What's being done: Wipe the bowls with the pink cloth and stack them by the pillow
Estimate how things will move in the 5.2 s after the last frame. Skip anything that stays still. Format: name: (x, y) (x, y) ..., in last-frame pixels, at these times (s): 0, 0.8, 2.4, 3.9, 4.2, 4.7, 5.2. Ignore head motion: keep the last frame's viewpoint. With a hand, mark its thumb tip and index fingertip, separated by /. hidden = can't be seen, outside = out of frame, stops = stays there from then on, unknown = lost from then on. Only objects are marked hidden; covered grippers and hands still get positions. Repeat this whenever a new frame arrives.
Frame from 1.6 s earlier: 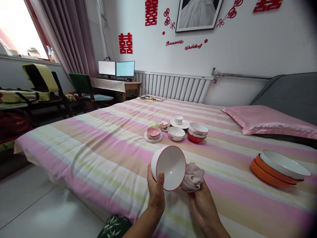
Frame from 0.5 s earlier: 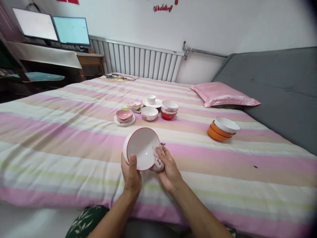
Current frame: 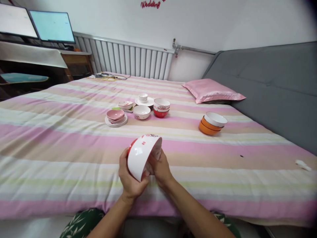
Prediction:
white bowl with red rim: (144, 155) (153, 180) (143, 154) (136, 156) (145, 157) (137, 151) (138, 153)
pink cloth: (155, 157) (146, 165) (156, 157) (147, 164) (163, 139) (167, 143) (136, 156)
left hand: (146, 168)/(130, 148) (147, 173)/(151, 167) (147, 170)/(132, 146) (126, 163)/(124, 148) (138, 162)/(136, 140) (138, 162)/(127, 141) (139, 159)/(134, 146)
right hand: (148, 153)/(149, 146) (150, 158)/(141, 159) (150, 151)/(148, 146) (141, 158)/(140, 152) (158, 145)/(155, 138) (163, 145)/(163, 129) (127, 172)/(124, 155)

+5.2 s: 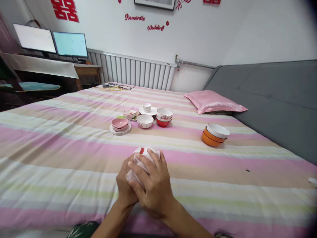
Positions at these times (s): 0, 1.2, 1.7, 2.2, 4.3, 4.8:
white bowl with red rim: (143, 162) (145, 177) (134, 165) (124, 156) (218, 121) (219, 123)
pink cloth: (141, 165) (145, 172) (170, 176) (143, 184) (234, 130) (234, 133)
left hand: (143, 168)/(140, 155) (151, 185)/(147, 166) unknown
right hand: (132, 182)/(130, 164) (141, 174)/(136, 162) (158, 150)/(150, 152) (143, 163)/(139, 163) (222, 119)/(221, 121) (224, 121)/(223, 124)

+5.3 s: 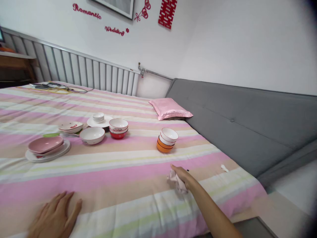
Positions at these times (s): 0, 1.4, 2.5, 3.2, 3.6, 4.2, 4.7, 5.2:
white bowl with red rim: (92, 136) (92, 136) (60, 191) (74, 193) (72, 196) (72, 190) (61, 197) (70, 185)
pink cloth: (177, 181) (94, 170) (61, 215) (50, 196) (57, 196) (41, 199) (50, 199) (40, 201)
left hand: (78, 204)/(71, 195) (60, 195)/(66, 189) (23, 202)/(29, 196) (47, 200)/(51, 189) (54, 198)/(50, 189) (47, 195)/(47, 193) (30, 194)/(38, 185) (43, 198)/(40, 189)
right hand: (170, 164)/(169, 172) (86, 158)/(92, 150) (42, 213)/(51, 192) (57, 203)/(45, 210) (57, 193)/(47, 193) (43, 207)/(30, 187) (50, 203)/(39, 207) (43, 207)/(28, 209)

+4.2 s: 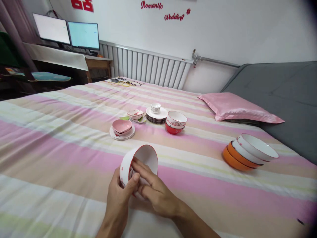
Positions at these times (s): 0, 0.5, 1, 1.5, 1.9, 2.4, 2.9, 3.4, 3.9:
white bowl with red rim: (139, 167) (131, 170) (136, 162) (128, 166) (116, 163) (122, 166) (136, 170) (139, 173) (148, 177)
pink cloth: (136, 177) (135, 175) (132, 176) (135, 172) (153, 157) (166, 155) (165, 151) (139, 179) (158, 171)
left hand: (137, 172)/(132, 167) (126, 167)/(126, 157) (136, 176)/(129, 162) (125, 171)/(120, 161) (111, 163)/(107, 156) (118, 166)/(115, 159) (141, 180)/(129, 165) (143, 188)/(130, 164) (152, 191)/(144, 170)
right hand: (137, 186)/(127, 160) (135, 180)/(128, 180) (134, 184)/(125, 181) (143, 177)/(128, 173) (159, 149)/(153, 145) (181, 140)/(171, 134) (179, 152)/(167, 137) (134, 195)/(125, 177) (159, 162)/(148, 150)

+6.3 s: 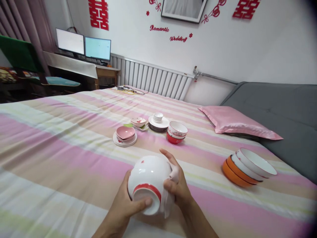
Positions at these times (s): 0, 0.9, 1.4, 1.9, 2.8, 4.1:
white bowl with red rim: (150, 183) (150, 190) (146, 186) (142, 183) (146, 187) (149, 175)
pink cloth: (171, 185) (164, 190) (160, 179) (145, 179) (151, 175) (172, 180)
left hand: (150, 194)/(142, 167) (147, 198)/(139, 175) unknown
right hand: (166, 180)/(163, 150) (172, 165)/(162, 157) (136, 206)/(125, 187) (136, 191)/(139, 172) (138, 198)/(133, 180) (170, 182)/(174, 158)

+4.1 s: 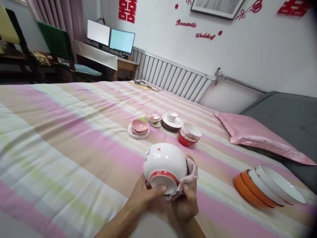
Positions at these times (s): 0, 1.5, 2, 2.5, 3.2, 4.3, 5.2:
white bowl with red rim: (165, 169) (157, 164) stops
pink cloth: (188, 178) (177, 181) stops
left hand: (168, 186)/(164, 172) (159, 183)/(167, 178) (159, 181)/(166, 174) (158, 181)/(164, 175) (158, 181)/(165, 175) (159, 181)/(165, 173) (158, 181)/(164, 172)
right hand: (187, 180)/(192, 158) (166, 183)/(174, 158) (167, 184)/(172, 159) stops

